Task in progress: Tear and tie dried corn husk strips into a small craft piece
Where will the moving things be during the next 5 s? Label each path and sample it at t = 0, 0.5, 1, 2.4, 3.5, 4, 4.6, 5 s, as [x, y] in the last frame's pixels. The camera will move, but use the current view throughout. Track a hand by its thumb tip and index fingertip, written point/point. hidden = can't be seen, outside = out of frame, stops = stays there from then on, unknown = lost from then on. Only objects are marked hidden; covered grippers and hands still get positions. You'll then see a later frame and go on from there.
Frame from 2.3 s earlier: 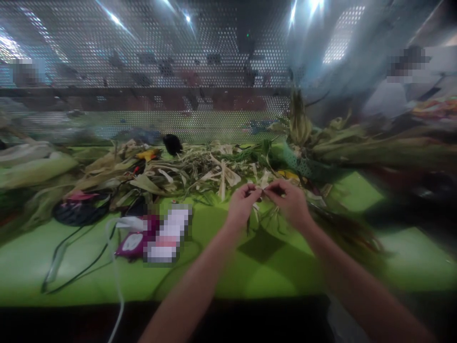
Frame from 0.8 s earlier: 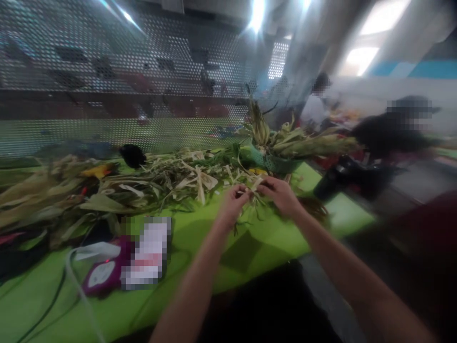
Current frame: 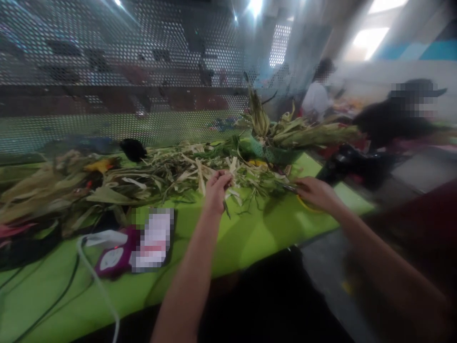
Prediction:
small corn husk craft piece: [226, 189] [220, 189] [220, 188] [223, 188] [239, 186] [232, 181] [239, 185] [231, 183]
thin corn husk strip: hidden hidden [259, 170] [253, 160] [241, 182] [235, 178] [240, 181] [233, 181]
left hand: [232, 175]/[229, 175] [222, 172]/[218, 173] [223, 172]/[220, 172] [228, 175]/[224, 177] [241, 190]/[240, 190] [234, 177]/[230, 178] [244, 189]/[242, 187] [232, 180]/[228, 181]
right hand: [298, 189]/[293, 183] [273, 179]/[270, 178] [262, 172]/[259, 171] [260, 164]/[254, 155] [243, 181]/[242, 182] [240, 180]/[238, 183] [242, 178]/[242, 180] [238, 182]/[236, 187]

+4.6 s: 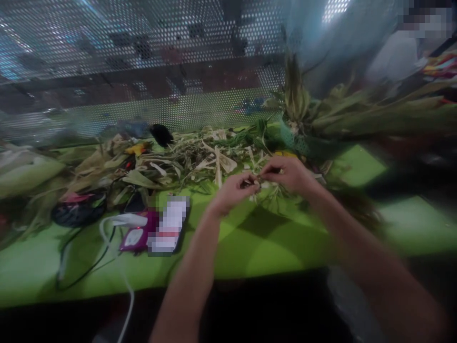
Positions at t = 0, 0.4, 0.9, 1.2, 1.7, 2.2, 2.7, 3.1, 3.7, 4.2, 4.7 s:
small corn husk craft piece: [256, 183] [248, 179] [258, 183] [248, 179] [256, 177] [253, 185] [251, 178] [255, 177] [254, 173] stops
left hand: [261, 189]/[261, 186] [250, 175]/[246, 176] [259, 186]/[258, 185] [250, 176]/[245, 177] [256, 179]/[252, 177] [253, 190]/[254, 190] [250, 175]/[247, 175] [252, 178]/[255, 179] [244, 170]/[241, 161] [253, 172]/[249, 171] [254, 174]/[252, 174]
right hand: [261, 176]/[261, 177] [256, 179]/[253, 184] [260, 176]/[261, 176] [255, 181]/[253, 185] [258, 175]/[260, 176] [257, 181]/[257, 185] [256, 177]/[255, 181] [256, 173]/[257, 175] [259, 172]/[261, 172] [257, 175]/[258, 175] [255, 179]/[259, 180]

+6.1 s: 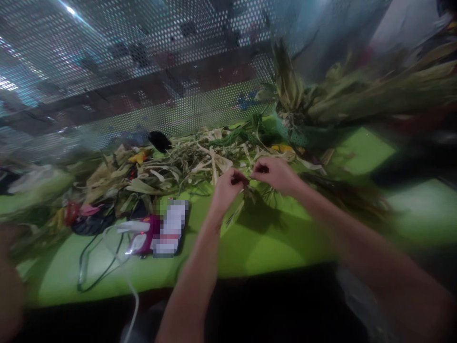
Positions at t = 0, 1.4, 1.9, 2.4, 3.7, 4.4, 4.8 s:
small corn husk craft piece: [247, 184] [247, 180] [245, 179] [246, 180] [248, 176] [247, 175] [248, 172]
left hand: [246, 182]/[244, 180] [250, 180]/[243, 177] [245, 177]/[239, 175] [247, 179]/[240, 175] [240, 177]/[247, 174] [239, 176]/[244, 173] [240, 173]/[238, 172]
right hand: [250, 175]/[255, 176] [252, 176]/[250, 177] [251, 175]/[249, 177] [250, 177]/[245, 174] [252, 175]/[246, 174] [252, 172]/[248, 173] [256, 170]/[255, 172]

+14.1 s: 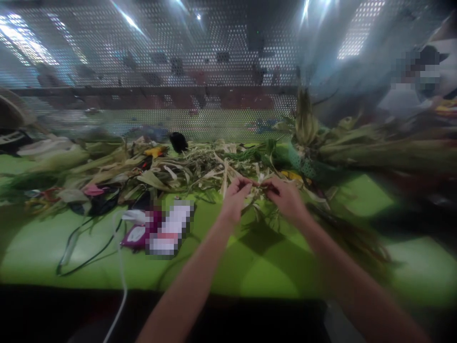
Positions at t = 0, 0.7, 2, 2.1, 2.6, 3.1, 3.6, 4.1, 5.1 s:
small corn husk craft piece: [256, 191] [254, 190] [257, 193] [259, 194] [256, 196] [256, 191] [243, 198] [247, 199] [255, 196]
yellow-handled scissors: hidden hidden hidden hidden hidden hidden [348, 239] [334, 238] [299, 235]
left hand: [252, 185]/[250, 183] [248, 180]/[247, 181] [264, 194]/[253, 186] [262, 190]/[256, 188] [258, 188]/[254, 192] [257, 186]/[253, 187] [252, 184]/[247, 184] [255, 187]/[249, 187] [258, 189]/[254, 187]
right hand: [267, 191]/[261, 188] [265, 189]/[262, 188] [259, 191]/[263, 189] [261, 188]/[265, 190] [258, 194]/[262, 194] [265, 187]/[266, 185] [343, 219]/[336, 210] unknown

